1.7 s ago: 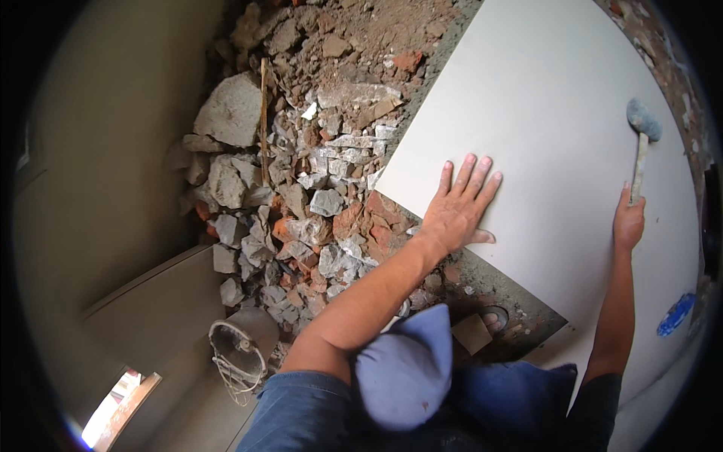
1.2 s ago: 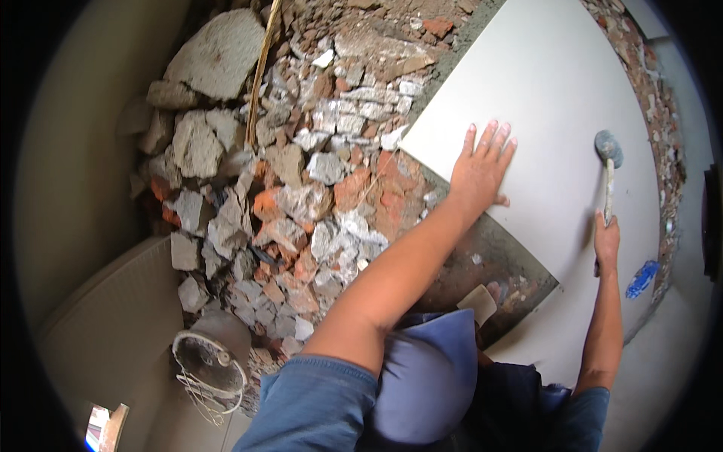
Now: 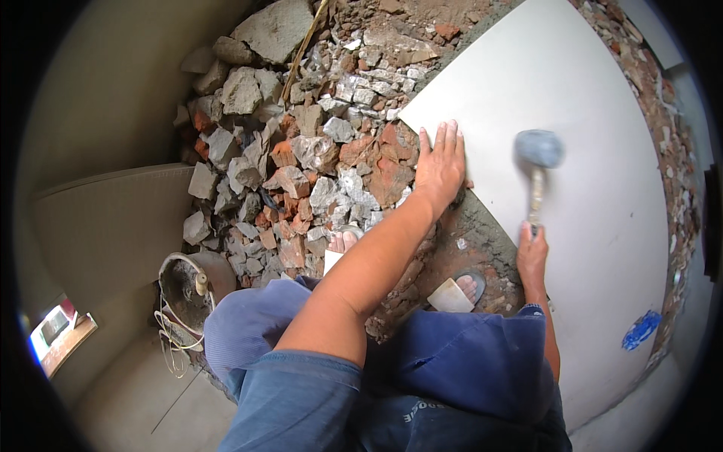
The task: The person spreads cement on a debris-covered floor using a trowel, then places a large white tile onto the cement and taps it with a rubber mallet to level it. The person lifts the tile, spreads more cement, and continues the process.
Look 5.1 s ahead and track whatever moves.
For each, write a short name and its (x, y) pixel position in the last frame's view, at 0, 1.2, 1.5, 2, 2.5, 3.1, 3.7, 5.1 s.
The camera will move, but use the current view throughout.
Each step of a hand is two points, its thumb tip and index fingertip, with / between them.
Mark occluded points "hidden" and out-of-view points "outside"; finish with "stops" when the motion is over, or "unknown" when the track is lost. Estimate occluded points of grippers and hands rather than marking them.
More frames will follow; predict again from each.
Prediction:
rubber mallet: (538, 175) (551, 200) (541, 210) (564, 209) (538, 217) (570, 278) (636, 225) (575, 235)
left hand: (471, 181)/(458, 130) (361, 137)/(339, 119) (369, 141)/(353, 131) (485, 191)/(477, 124) (482, 189)/(486, 124) (520, 221)/(550, 171) unknown
right hand: (534, 225)/(537, 230) (524, 245)/(522, 251) (519, 254)/(519, 260) (530, 264)/(530, 266) (510, 261)/(512, 269) (542, 292)/(538, 296) (602, 240)/(595, 247) (546, 264)/(540, 278)

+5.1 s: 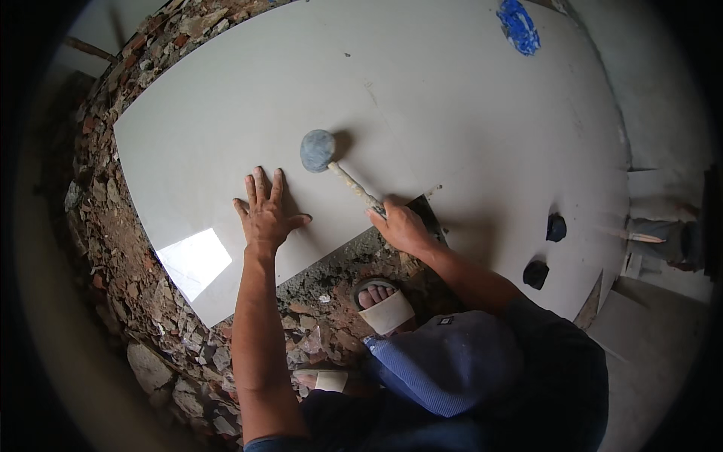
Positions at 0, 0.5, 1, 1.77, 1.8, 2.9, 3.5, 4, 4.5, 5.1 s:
rubber mallet: (337, 169) (270, 89) (244, 133) (459, 158) (465, 159) (482, 168) stops
left hand: (307, 221)/(277, 171) (249, 230)/(193, 212) unknown
right hand: (368, 208)/(388, 211) (326, 153)/(338, 153) (299, 158)/(315, 156) (465, 199)/(479, 199) (471, 200)/(485, 201) (480, 202)/(494, 205) (435, 198)/(430, 206) (434, 188)/(429, 189) (441, 180)/(440, 184) (396, 118)/(401, 122)

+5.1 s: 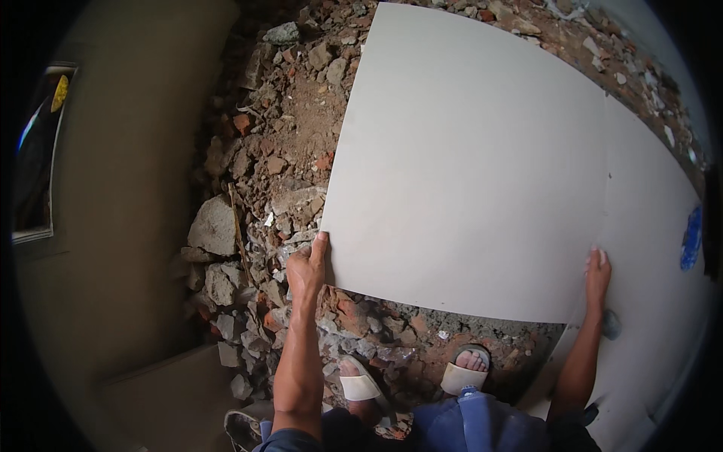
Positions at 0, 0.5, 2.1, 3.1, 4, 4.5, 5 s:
large white tile: (474, 164) (472, 168) (326, 119) (117, 203) (140, 189) (161, 180) (152, 218)
left hand: (320, 233)/(321, 259) (300, 230)/(300, 262) (167, 328)/(174, 264) (78, 270)/(80, 258) (99, 263)/(95, 251) (87, 264)/(100, 256) (112, 261)/(127, 258)

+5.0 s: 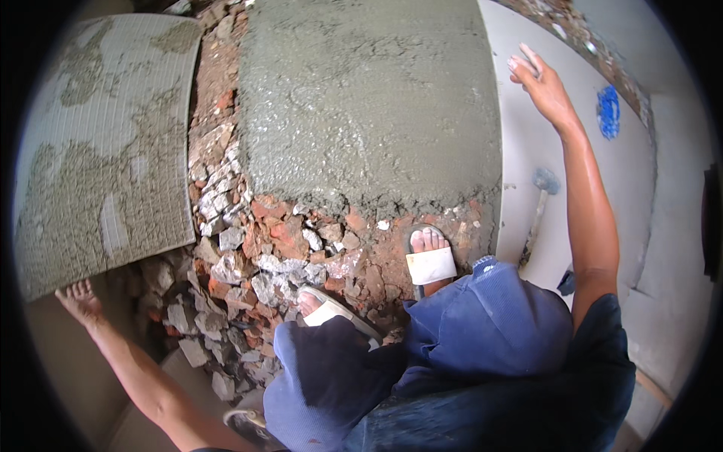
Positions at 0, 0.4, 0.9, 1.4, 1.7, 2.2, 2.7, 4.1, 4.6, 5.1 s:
trowel with wooden handle: hidden hidden (268, 415) (265, 411) (241, 423) (259, 421) (252, 422) (266, 420) (262, 425) (332, 145)
left hand: (55, 288)/(69, 285) (201, 431)/(193, 420) outside (302, 450)/(298, 443) (303, 448)/(297, 443) (303, 448)/(296, 443) (303, 448)/(296, 443) (305, 448)/(296, 442) (289, 443)/(285, 441) (270, 415)/(263, 413)
right hand: (507, 62)/(519, 45) (297, 87)/(291, 80) (237, 279)/(228, 258) (265, 412)/(259, 407) (232, 419)/(229, 418) (251, 420)/(241, 417) (245, 421)/(235, 415) (265, 422)/(253, 415) (262, 426)/(254, 406) (365, 168)/(383, 154)

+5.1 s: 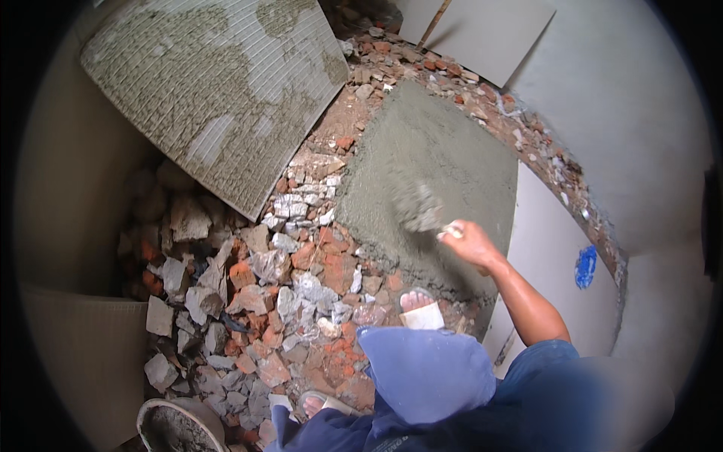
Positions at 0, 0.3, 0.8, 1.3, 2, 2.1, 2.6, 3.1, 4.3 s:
trowel with wooden handle: (424, 215) (450, 131) (429, 130) (421, 120) (431, 131) (431, 129) (442, 161) (427, 157) (199, 432)
left hand: (211, 429)/(198, 423) outside (191, 387)/(138, 397) (203, 383)/(160, 383) (224, 357)/(185, 347) (227, 356)/(189, 345) (233, 358)/(196, 344) (277, 381)/(243, 362) outside
right hand: (441, 238)/(448, 237) (454, 161)/(460, 156) (448, 138)/(456, 138) (426, 121)/(431, 135) (449, 143)/(455, 147) (448, 143)/(454, 144) (448, 167)/(453, 181) (438, 160)/(444, 170) (197, 430)/(190, 416)

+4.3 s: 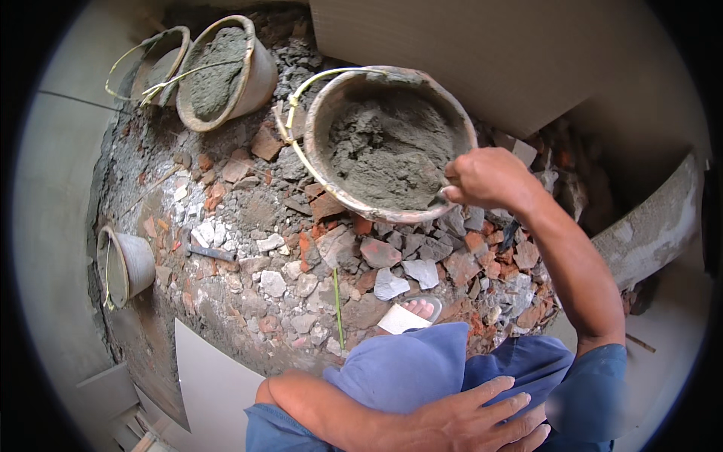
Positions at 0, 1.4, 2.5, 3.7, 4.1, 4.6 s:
trowel with wooden handle: (435, 186) (530, 425) (527, 419) (529, 390) (521, 391) (569, 337)
left hand: outside/(539, 435) (561, 314)/(554, 297) (558, 300)/(549, 288) (563, 295)/(551, 283) (566, 305)/(554, 291) (557, 374)/(562, 356)
right hand: (450, 192)/(467, 186) (518, 429)/(511, 432) (533, 417)/(524, 417) (521, 398)/(510, 402) (518, 397)/(506, 398) (558, 365)/(555, 369)

